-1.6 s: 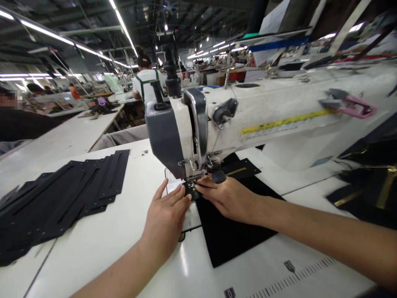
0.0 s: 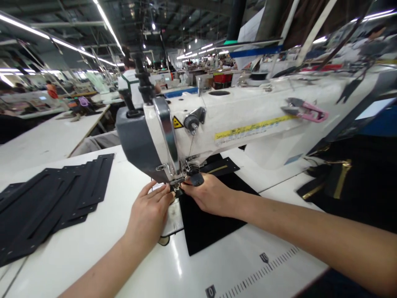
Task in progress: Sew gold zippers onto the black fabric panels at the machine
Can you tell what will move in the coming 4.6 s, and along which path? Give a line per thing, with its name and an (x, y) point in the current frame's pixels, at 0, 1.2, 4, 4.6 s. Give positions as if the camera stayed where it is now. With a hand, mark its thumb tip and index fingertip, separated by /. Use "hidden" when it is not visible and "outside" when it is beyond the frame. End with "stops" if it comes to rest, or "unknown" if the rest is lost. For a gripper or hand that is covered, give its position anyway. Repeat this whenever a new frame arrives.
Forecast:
black fabric panel with gold zipper and slotted trim: (212, 190) (247, 242) hidden hidden
black fabric panel with gold zipper: (342, 189) (342, 189) outside outside
left hand: (167, 200)/(176, 198) (180, 251)/(185, 239) outside/(206, 286) outside/(223, 291)
right hand: (190, 191)/(182, 192) (214, 261)/(211, 217) unknown

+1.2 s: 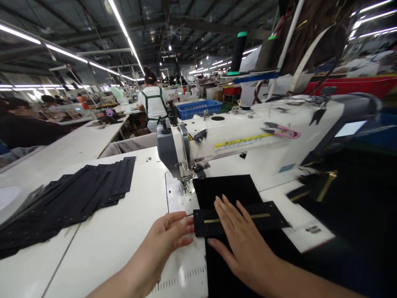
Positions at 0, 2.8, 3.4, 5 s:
black fabric panel with gold zipper: (332, 197) (242, 244) (231, 295) outside
left hand: (190, 219)/(193, 216) (202, 253)/(206, 248) (215, 263)/(217, 248) unknown
right hand: (213, 237)/(213, 206) outside (214, 256)/(210, 258) (226, 290)/outside

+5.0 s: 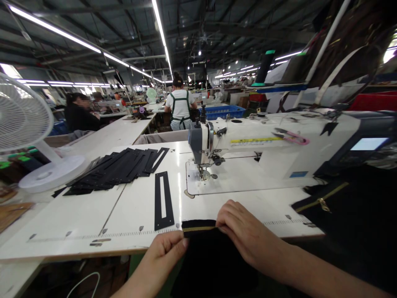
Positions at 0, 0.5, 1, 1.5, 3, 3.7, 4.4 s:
black fabric panel with gold zipper: (212, 261) (247, 260) (283, 189) (235, 204) (236, 207) (232, 205) (230, 206)
black slotted trim strip: (163, 199) (163, 199) (163, 199) (163, 199) (178, 214) (191, 189) (214, 190)
right hand: (225, 224)/(220, 233) (249, 220)/(242, 223) (305, 203)/(293, 198) (244, 189)/(248, 192) (215, 193)/(208, 183) (211, 194)/(208, 179) (213, 195)/(204, 183)

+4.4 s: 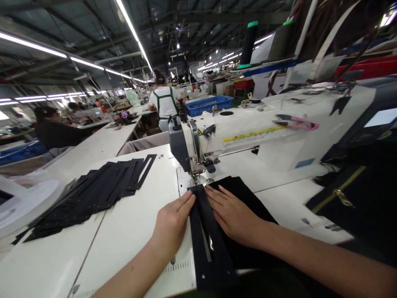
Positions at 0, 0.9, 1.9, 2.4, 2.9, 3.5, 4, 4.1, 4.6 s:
black fabric panel with gold zipper: (234, 223) (235, 212) (237, 220) (237, 214) (232, 200) (233, 209) (229, 202) (232, 202) (232, 202)
black slotted trim strip: (209, 238) (223, 200) (216, 216) (206, 209) (201, 190) (203, 199) (204, 208) (203, 207) (201, 209)
left hand: (186, 210)/(196, 199) (192, 208)/(201, 197) (192, 207)/(202, 201) (195, 199)/(202, 195) (196, 192)/(203, 190) (198, 192)/(203, 190) (194, 191)/(200, 192) (193, 195)/(200, 191) (196, 207)/(204, 201)
right hand: (213, 211)/(199, 197) (214, 216)/(202, 190) (212, 213)/(198, 196) (215, 204)/(198, 189) (214, 200)/(197, 186) (212, 200)/(197, 187) (216, 202)/(203, 194) (217, 222)/(209, 214) (220, 243)/(211, 241)

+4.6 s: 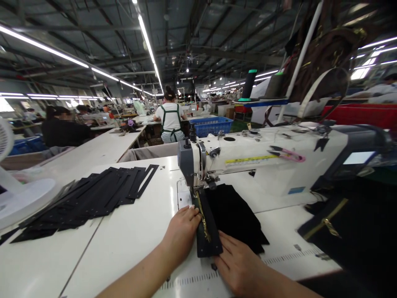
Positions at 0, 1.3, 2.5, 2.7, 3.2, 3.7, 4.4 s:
black fabric panel with gold zipper: (231, 219) (223, 198) (224, 198) (223, 196) (222, 193) (221, 188) (219, 187)
black slotted trim strip: (205, 221) (202, 201) (203, 206) (202, 203) (202, 198) (200, 192) (199, 193)
left hand: (196, 221)/(204, 216) (193, 209)/(202, 202) (196, 215)/(204, 209) (198, 221)/(205, 219) (200, 211)/(204, 213) (197, 202)/(201, 202) (196, 201)/(199, 202)
right hand: (217, 259)/(209, 257) (204, 217)/(203, 210) (208, 205)/(204, 204) (213, 225)/(204, 224) (209, 215)/(205, 219) (206, 204)/(201, 206) (207, 201)/(201, 204)

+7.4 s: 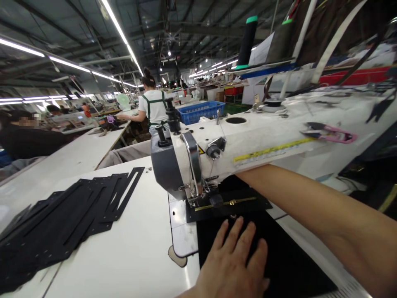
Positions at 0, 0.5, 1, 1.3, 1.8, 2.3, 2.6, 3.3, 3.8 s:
black fabric panel with gold zipper: (234, 219) (239, 219) (240, 225) (236, 222) (234, 218) (233, 221) (234, 217) (232, 218) (231, 219)
black slotted trim strip: (227, 204) (224, 202) (226, 204) (232, 198) (231, 197) (231, 196) (231, 194) stops
left hand: (271, 282)/(266, 243) (267, 275)/(271, 243) (194, 232)/(198, 223) (194, 220)/(200, 219) (200, 220)/(200, 216) (196, 215)/(200, 217) (195, 213)/(197, 216) (189, 208)/(191, 210) (188, 208)/(190, 210)

